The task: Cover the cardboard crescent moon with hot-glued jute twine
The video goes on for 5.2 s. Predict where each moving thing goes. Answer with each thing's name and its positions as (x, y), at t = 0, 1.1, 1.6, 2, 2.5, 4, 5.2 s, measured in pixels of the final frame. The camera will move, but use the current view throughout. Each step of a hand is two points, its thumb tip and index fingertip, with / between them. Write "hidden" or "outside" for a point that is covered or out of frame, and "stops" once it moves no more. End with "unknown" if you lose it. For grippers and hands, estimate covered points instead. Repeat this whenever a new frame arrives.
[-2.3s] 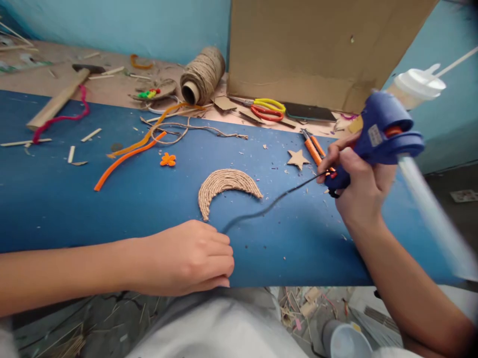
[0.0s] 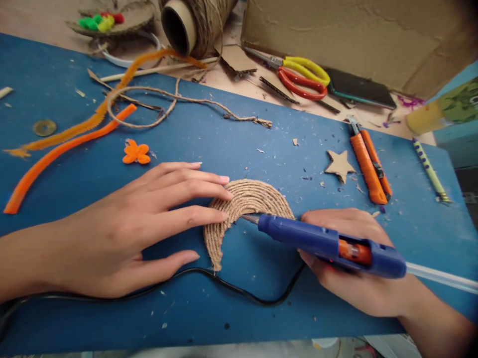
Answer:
translucent glue stick: (442, 277) (435, 284) (437, 286) (436, 287) (440, 288) (438, 292) (434, 278)

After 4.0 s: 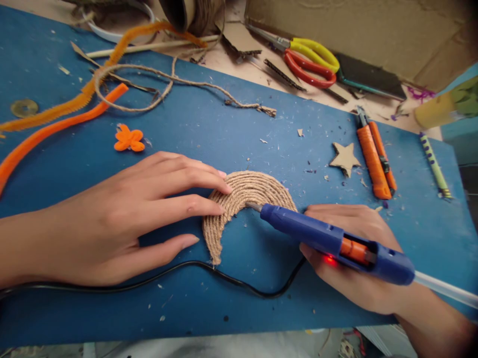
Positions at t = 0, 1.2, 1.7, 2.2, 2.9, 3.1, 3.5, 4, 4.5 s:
blue hot glue gun: (338, 242) (339, 240) (343, 239) (343, 240) (345, 241) (345, 240) (349, 242) (385, 239) (361, 230)
translucent glue stick: (447, 289) (445, 276) (449, 278) (449, 280) (448, 282) (449, 281) (453, 286) outside (431, 305)
left hand: (188, 222)/(225, 220) (189, 223)/(224, 219) (191, 223)/(224, 218) (189, 221)/(224, 218) (186, 222)/(225, 219) (186, 222)/(224, 218) (186, 223)/(224, 218) (190, 225)/(224, 219) (209, 323)/(212, 322)
right hand: (307, 251)/(327, 258) (308, 250)/(325, 259) (311, 248)/(332, 260) (310, 247)/(331, 260) (309, 248)/(329, 261) (310, 250)/(332, 261) (312, 257)/(337, 263) (330, 247)/(351, 266) unknown

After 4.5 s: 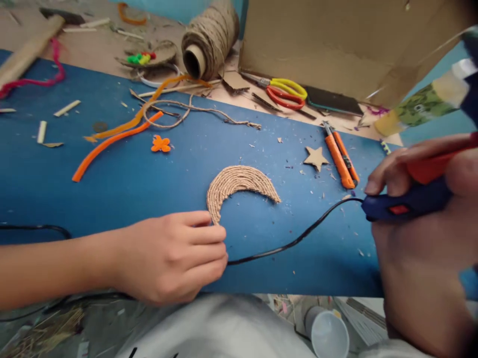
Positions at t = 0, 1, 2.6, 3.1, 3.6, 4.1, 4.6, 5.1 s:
blue hot glue gun: (313, 195) (285, 187) (300, 183) (317, 163) (323, 162) (327, 165) stops
translucent glue stick: (346, 229) (286, 267) (290, 267) (296, 254) (297, 268) (290, 270) (294, 277) (292, 279)
left hand: (212, 266)/(213, 271) (286, 313)/(291, 301) (308, 335)/(281, 306) (341, 263)/(303, 279) (360, 258)/(297, 290) (359, 262)/(285, 289) (359, 259)/(291, 296) (338, 264)/(289, 303)

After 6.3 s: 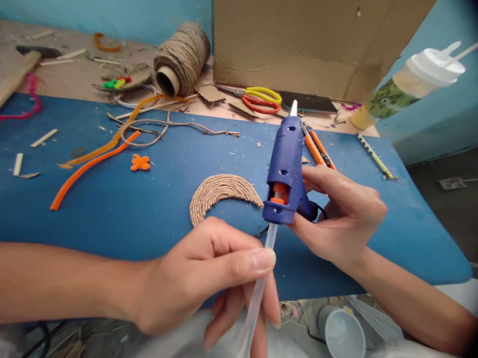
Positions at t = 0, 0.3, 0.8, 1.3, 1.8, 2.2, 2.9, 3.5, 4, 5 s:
blue hot glue gun: (286, 171) (286, 170) (287, 167) (286, 168) (295, 172) (302, 175) (296, 195) (287, 199) stops
translucent glue stick: (258, 290) (257, 289) (250, 270) (246, 268) (319, 218) (376, 179) (368, 200) (341, 199) (332, 197) (333, 198)
left hand: (294, 249)/(263, 329) (289, 245)/(262, 321) (286, 235)/(258, 289) (290, 232)/(252, 284) (235, 246)/(201, 252) (191, 270)/(171, 290) (212, 230)/(220, 178) (214, 232)/(222, 174) (200, 216)/(215, 188) (198, 211)/(214, 189)
right hand: (284, 200)/(279, 183) (285, 201)/(279, 184) (285, 196)/(277, 177) (282, 195)/(277, 174) unknown

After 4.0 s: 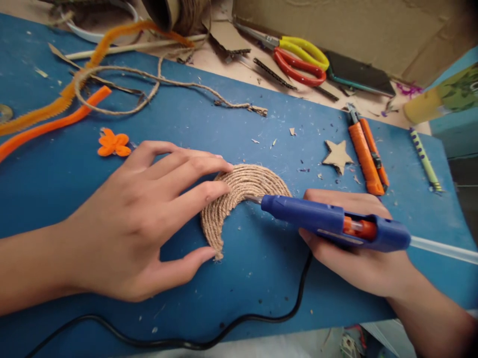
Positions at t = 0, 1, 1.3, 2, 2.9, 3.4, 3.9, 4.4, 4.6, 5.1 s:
blue hot glue gun: (336, 222) (335, 222) (336, 222) (337, 223) (342, 226) (346, 231) hidden (434, 195) (428, 183) (386, 201)
translucent glue stick: (444, 250) (444, 251) (442, 251) (440, 252) (443, 255) (451, 264) (404, 241) (375, 227) (365, 222) (302, 221)
left hand: (209, 236)/(231, 194) (206, 227)/(229, 195) (205, 226)/(229, 195) (205, 226)/(229, 195) (209, 229)/(229, 194) (208, 231)/(227, 194) (210, 229)/(230, 196) (210, 225)/(228, 192) (212, 252)/(228, 240) (233, 331)/(220, 310)
right hand: (305, 232)/(325, 244) (305, 232)/(323, 244) (306, 232)/(322, 243) (308, 234)/(323, 244) (310, 232)/(323, 245) (312, 235)/(326, 249) (334, 225)/(349, 232) unknown

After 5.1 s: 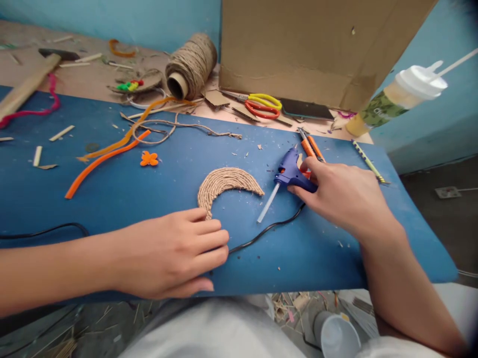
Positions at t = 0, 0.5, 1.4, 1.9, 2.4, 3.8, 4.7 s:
length of jute twine: (179, 124) (179, 124) (208, 59) outside (321, 62) (220, 168) (250, 130)
golden orange pipe cleaner: (137, 123) (137, 123) (137, 123) (137, 123) (189, 109) (137, 107) (137, 107)
left hand: (217, 267)/(210, 259) (157, 128)/(148, 118) unknown
right hand: (294, 186)/(304, 176) (296, 181)/(317, 177) (307, 165)/(297, 159) (270, 13)/outside outside (230, 151)/(213, 137) (237, 173)/(239, 180)

